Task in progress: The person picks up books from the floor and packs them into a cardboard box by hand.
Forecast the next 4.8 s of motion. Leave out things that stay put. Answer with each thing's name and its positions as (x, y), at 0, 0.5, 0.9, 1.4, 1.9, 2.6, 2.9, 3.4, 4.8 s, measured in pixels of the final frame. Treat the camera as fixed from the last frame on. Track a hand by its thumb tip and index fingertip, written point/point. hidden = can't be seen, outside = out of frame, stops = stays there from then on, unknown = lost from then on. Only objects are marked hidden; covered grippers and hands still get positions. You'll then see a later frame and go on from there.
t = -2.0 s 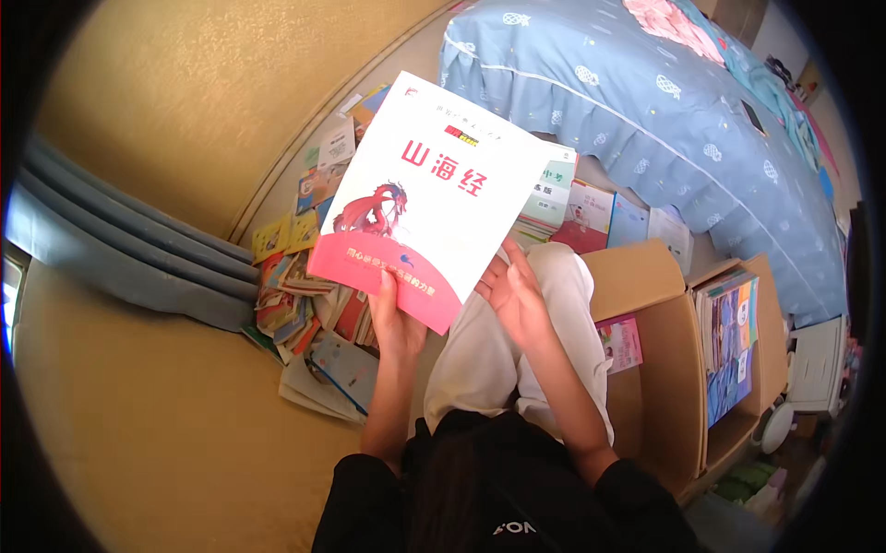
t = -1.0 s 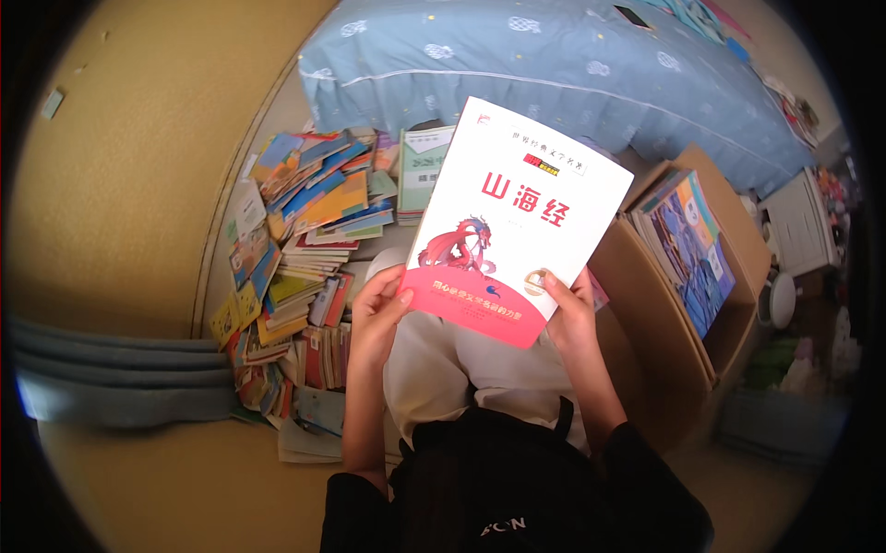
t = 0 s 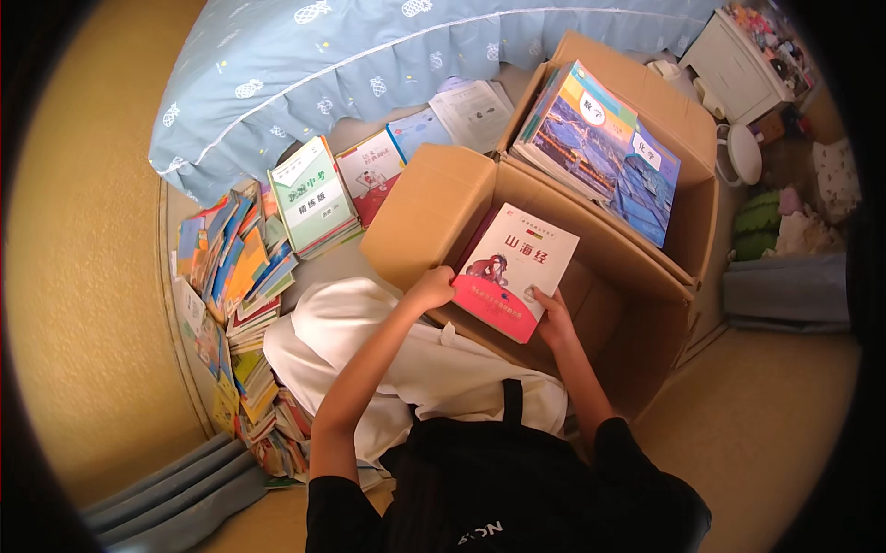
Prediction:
white and red book with a dragon cover (山海经): (515, 272) (508, 254) (502, 240) (498, 232) (493, 231) (481, 236) (492, 230) (480, 240) (478, 261)
left hand: (456, 287)/(452, 283) (468, 261)/(465, 260) (471, 253)/(456, 233) (480, 248)/(456, 230) (481, 258)/(475, 242) (479, 257)/(473, 252) (485, 249)/(478, 247) (483, 269)/(483, 267) (222, 419)/(225, 410)
right hand: (538, 290)/(539, 275) (526, 263)/(527, 255) (515, 246)/(517, 240) (510, 241)/(511, 236) (502, 235)/(511, 233) (498, 247)/(503, 243) (508, 240)/(509, 236) (492, 255)/(501, 247) (210, 370)/(209, 370)

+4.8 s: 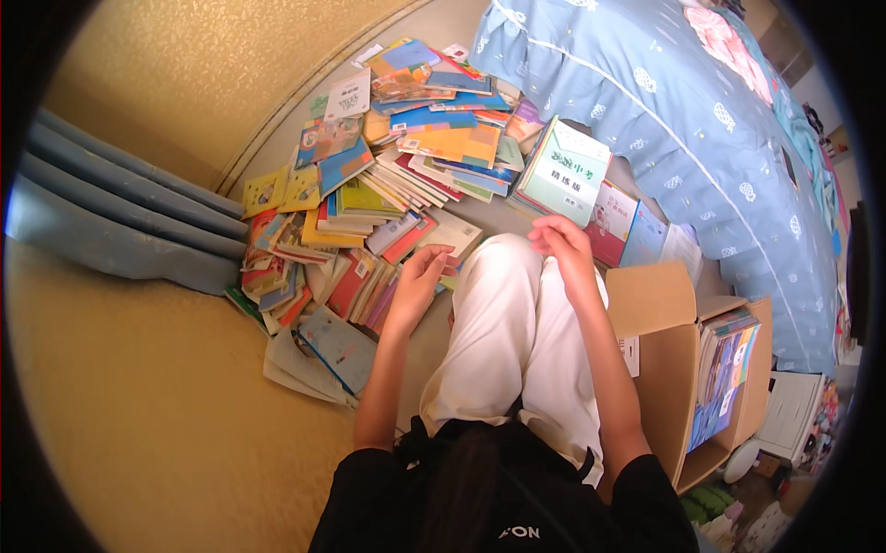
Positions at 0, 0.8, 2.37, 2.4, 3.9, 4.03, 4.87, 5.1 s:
orange Chinese textbook (语文): (448, 144) (448, 144) (468, 147) (468, 147) (639, 232) (656, 261) (736, 417) (741, 432)
left hand: (444, 257)/(454, 253) (461, 144)/(459, 124) (472, 158)/(477, 141) (473, 158)/(477, 142) (667, 134)/(663, 138) (685, 183)/(680, 186) (728, 417)/(729, 407) (735, 420)/(736, 414)
right hand: (551, 228)/(540, 222) (486, 145)/(489, 146) (494, 144)/(494, 157) (495, 143)/(494, 157) (672, 332)/(677, 305) (680, 358)/(684, 333) (717, 457)/(720, 448) (722, 463)/(724, 457)

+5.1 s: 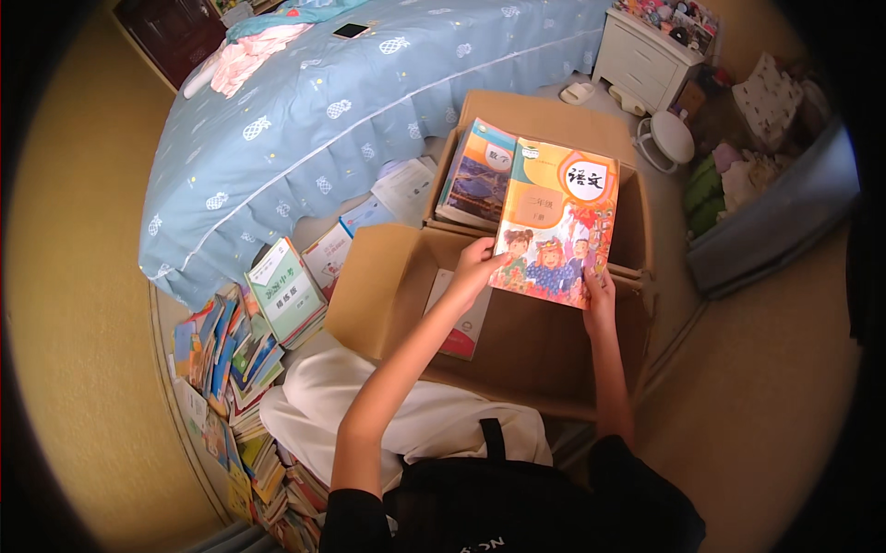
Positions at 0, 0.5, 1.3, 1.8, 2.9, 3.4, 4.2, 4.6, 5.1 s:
orange Chinese textbook (语文): (555, 224) (580, 207) (563, 202) (563, 202) (573, 203) (582, 195) stops
left hand: (507, 254)/(507, 242) (552, 218)/(551, 204) (568, 231)/(563, 209) (563, 244)/(553, 220) (436, 277)/(435, 244) (235, 426)/(224, 415) (250, 473)/(252, 467) (237, 415)/(239, 412) (214, 378)/(216, 379)
right hand: (590, 271)/(586, 260) (616, 218)/(614, 217) (595, 206)/(592, 205) (596, 207)/(602, 199) (571, 215)/(568, 212) (320, 345)/(316, 345) (217, 441)/(218, 439) (218, 386)/(224, 387) (228, 347)/(230, 339)

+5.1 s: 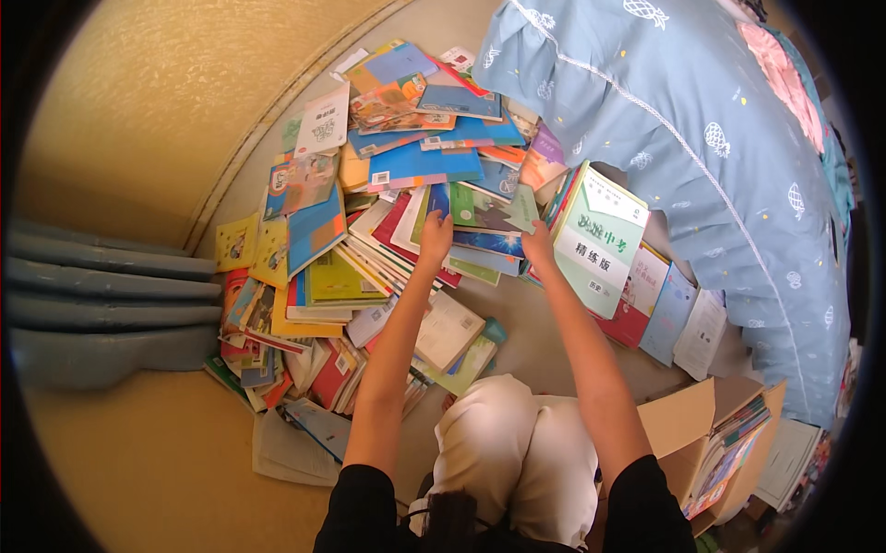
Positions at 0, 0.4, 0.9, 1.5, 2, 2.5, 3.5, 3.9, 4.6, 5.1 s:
green book with a mountain cover: (493, 207) (496, 204) (495, 209) (490, 216) (489, 250) (516, 278) (635, 506) (661, 519) (641, 492) (631, 462)
left hand: (448, 216)/(441, 210) (463, 207)/(456, 203) (467, 211)/(461, 217) (466, 224)/(470, 226) (474, 279)/(473, 282) (507, 404)/(503, 393) outside outside (648, 526)/(652, 514) (646, 492)/(646, 479)
right hand: (524, 232)/(532, 223) (525, 219)/(538, 214) (512, 240)/(523, 229) (500, 242)/(492, 250) (507, 267)/(498, 264) (559, 348)/(548, 339) outside outside (658, 540)/(662, 530) (656, 501)/(657, 494)

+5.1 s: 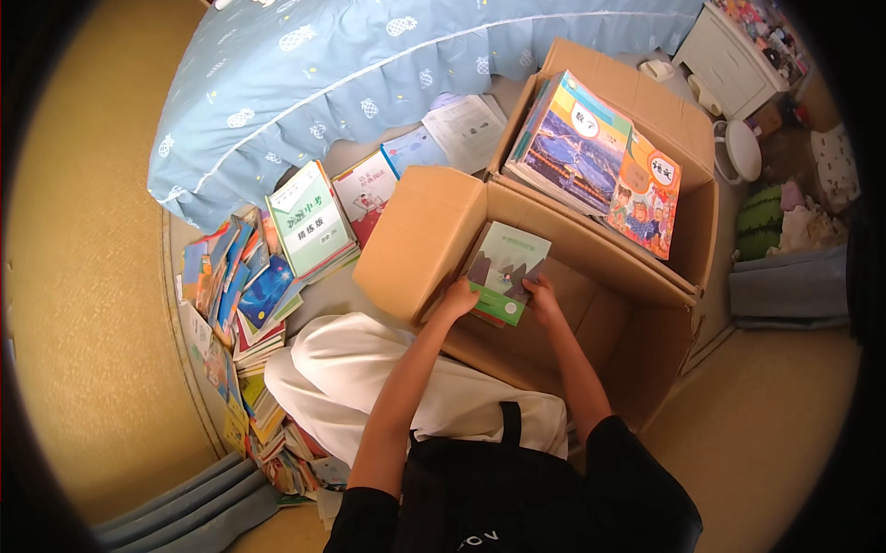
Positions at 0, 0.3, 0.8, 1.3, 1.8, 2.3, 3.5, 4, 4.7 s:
green book with a mountain cover: (504, 272) (493, 261) (490, 247) (488, 245) (488, 247) (488, 245) (483, 252) (487, 244) (490, 240)
left hand: (477, 291)/(465, 283) (470, 281)/(463, 273) (482, 271)/(476, 266) (481, 277)/(474, 271) (479, 286)/(476, 277) (482, 284)/(477, 280) (473, 279)/(467, 278) (477, 265)/(471, 264) (474, 258)/(466, 250)
right hand: (524, 280)/(523, 271) (510, 267)/(513, 259) (501, 260)/(504, 255) (501, 254)/(504, 251) (502, 254)/(516, 256) (502, 251)/(512, 270) (509, 269)/(521, 270) (507, 249)/(512, 257) (510, 240)/(507, 244)

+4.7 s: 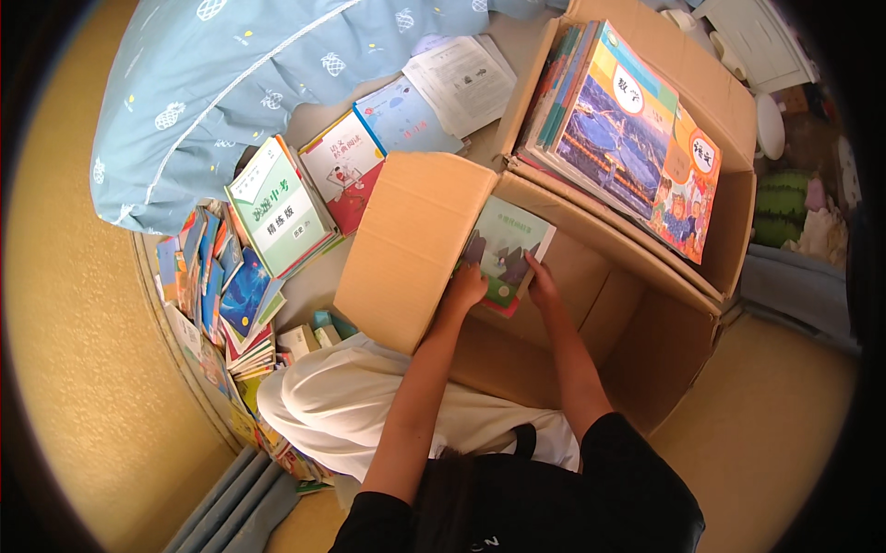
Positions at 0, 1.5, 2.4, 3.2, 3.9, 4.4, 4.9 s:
white and red book with a dragon cover (山海经): (504, 308) (506, 309) (503, 311) (519, 338) hidden hidden hidden
green book with a mountain cover: (504, 252) (504, 253) (511, 252) (526, 289) (536, 316) (538, 282) (518, 254)
left hand: (485, 277)/(474, 263) (493, 282)/(489, 264) (471, 273)/(464, 244) (486, 281)/(478, 243) (516, 325)/(508, 296) (528, 298)/(506, 277) (515, 277)/(485, 267)
right hand: (530, 255)/(522, 252) (522, 255)/(522, 249) (530, 255)/(530, 249) (544, 299)/(552, 284) (556, 324)/(554, 288) (556, 274)/(577, 247) (515, 271)/(524, 244)

